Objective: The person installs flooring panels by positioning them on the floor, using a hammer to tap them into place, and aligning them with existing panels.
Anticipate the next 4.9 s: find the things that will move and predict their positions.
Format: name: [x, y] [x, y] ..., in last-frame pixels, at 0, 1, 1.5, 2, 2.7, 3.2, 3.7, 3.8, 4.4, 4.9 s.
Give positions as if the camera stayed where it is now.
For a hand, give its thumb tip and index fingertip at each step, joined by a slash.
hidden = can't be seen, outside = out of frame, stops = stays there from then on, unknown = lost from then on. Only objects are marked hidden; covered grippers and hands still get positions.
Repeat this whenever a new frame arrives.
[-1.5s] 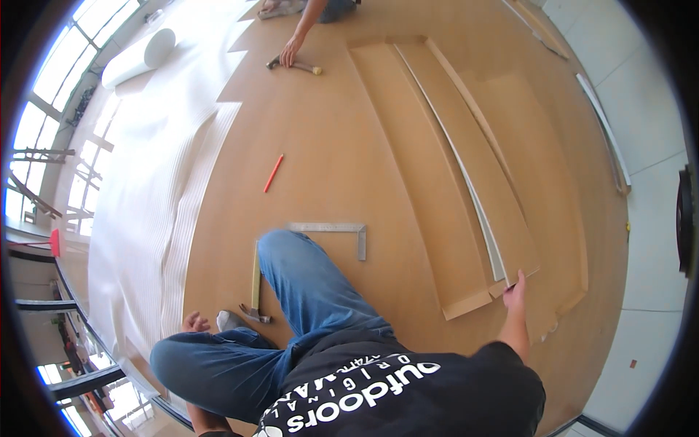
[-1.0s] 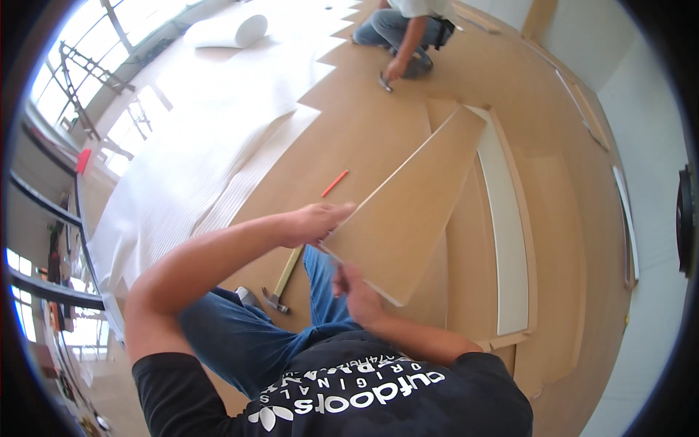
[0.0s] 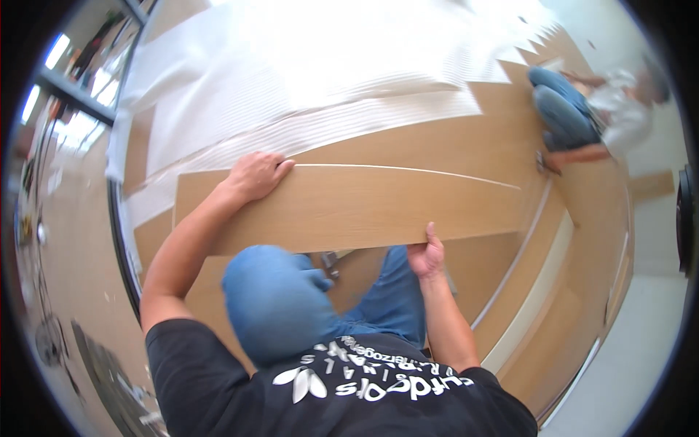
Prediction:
long wooden flooring panel: [360, 205] [367, 198] [351, 152] [342, 137] [341, 130] [347, 126] [345, 124] [344, 123] [348, 133] [347, 144]
left hand: [291, 162]/[279, 167] [220, 145]/[213, 130] [209, 145]/[209, 126] [206, 145]/[207, 142] [210, 146]/[205, 155] [209, 145]/[204, 157] [205, 142]/[201, 151] [203, 139]/[199, 149] [207, 144]/[204, 155] [216, 136]/[209, 139]
right hand: [433, 223]/[420, 214] [424, 187]/[409, 185] [395, 140]/[384, 145] [372, 134]/[362, 139] [367, 129]/[357, 134] [365, 129]/[352, 138] [364, 125]/[352, 138] [364, 124]/[350, 135] [368, 134]/[355, 144] [370, 138]/[361, 146]

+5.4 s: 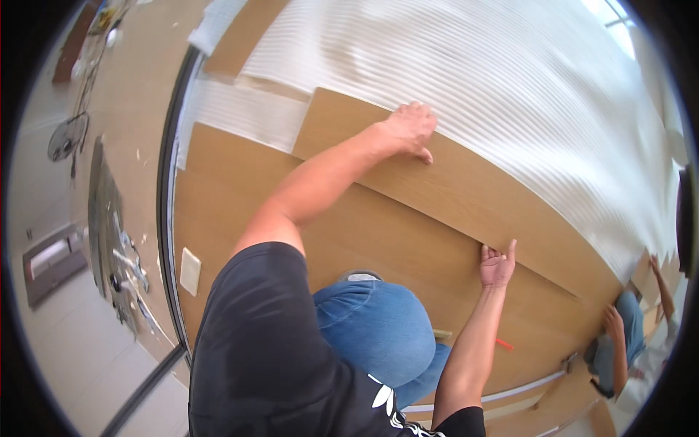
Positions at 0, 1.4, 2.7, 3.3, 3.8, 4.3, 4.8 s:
long wooden flooring panel: [475, 197] [461, 193] [448, 180] [480, 194] [446, 184] stops
claw hammer with yellowish handle: [441, 334] [423, 327] [439, 300] [444, 301] [442, 301] [440, 301] [431, 294]
left hand: [428, 160]/[426, 128] [397, 159]/[414, 123] [372, 144]/[386, 111] [373, 145]/[389, 109] [320, 175]/[312, 148] [315, 48]/[303, 31] [294, 71]/[286, 54]
right hand: [515, 241]/[501, 232] [401, 321]/[409, 312] [441, 306]/[447, 296] [437, 300]/[445, 292] [433, 294]/[445, 284] [438, 306]/[449, 298] [435, 305]/[444, 304]

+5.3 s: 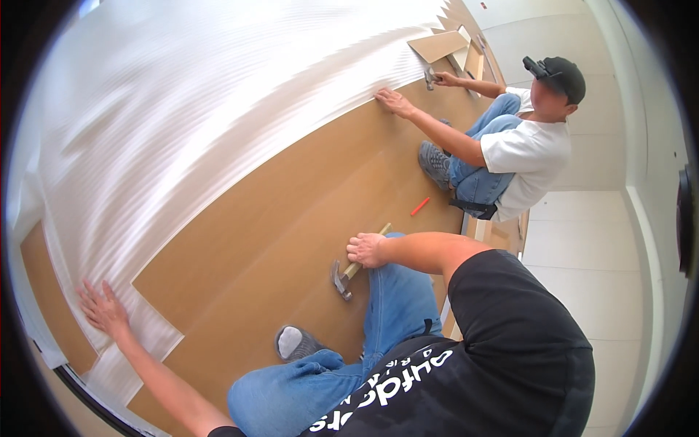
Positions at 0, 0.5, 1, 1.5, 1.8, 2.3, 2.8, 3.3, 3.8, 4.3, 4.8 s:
long wooden flooring panel: [278, 208] [278, 208] [263, 208] [260, 215] [255, 216] [256, 216] [271, 204] stops
short wooden panel offcut: [55, 297] [55, 297] [55, 297] [55, 297] [55, 297] [55, 297] [55, 297] [51, 284] [56, 352] outside outside
white foam underlay sheet: [191, 104] [191, 104] [191, 104] [191, 104] [191, 104] [191, 104] [191, 104] [191, 104] [191, 104] [191, 104] [116, 162]
right hand: [364, 267]/[356, 257] [366, 264]/[357, 256] [205, 220]/[195, 212] [176, 235]/[175, 229] [177, 228]/[178, 224] [175, 239]/[176, 233] [189, 260]/[172, 242] [193, 252]/[176, 233] stops

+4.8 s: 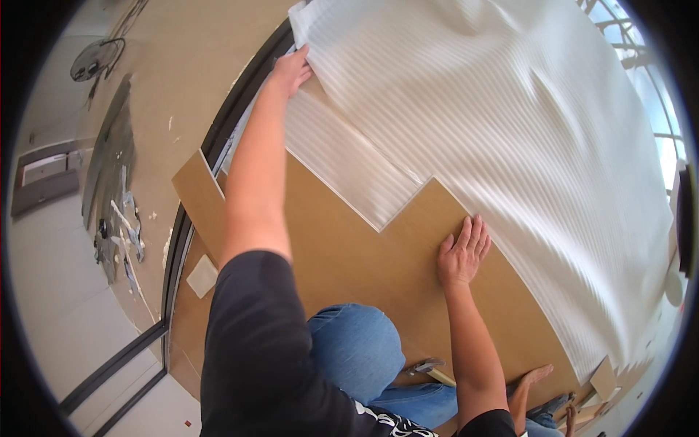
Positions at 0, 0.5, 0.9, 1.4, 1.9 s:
white foam underlay sheet: [524, 142] [515, 144] [518, 150] [532, 163] [532, 163]
left hand: [309, 48]/[309, 51] [298, 58]/[275, 45] [359, 68]/[346, 45] [365, 105]/[367, 85] [362, 91]/[364, 72]
right hand: [452, 236]/[469, 218] [452, 237]/[469, 218] [446, 238]/[463, 218] [440, 233]/[456, 214] [444, 216]/[461, 199]

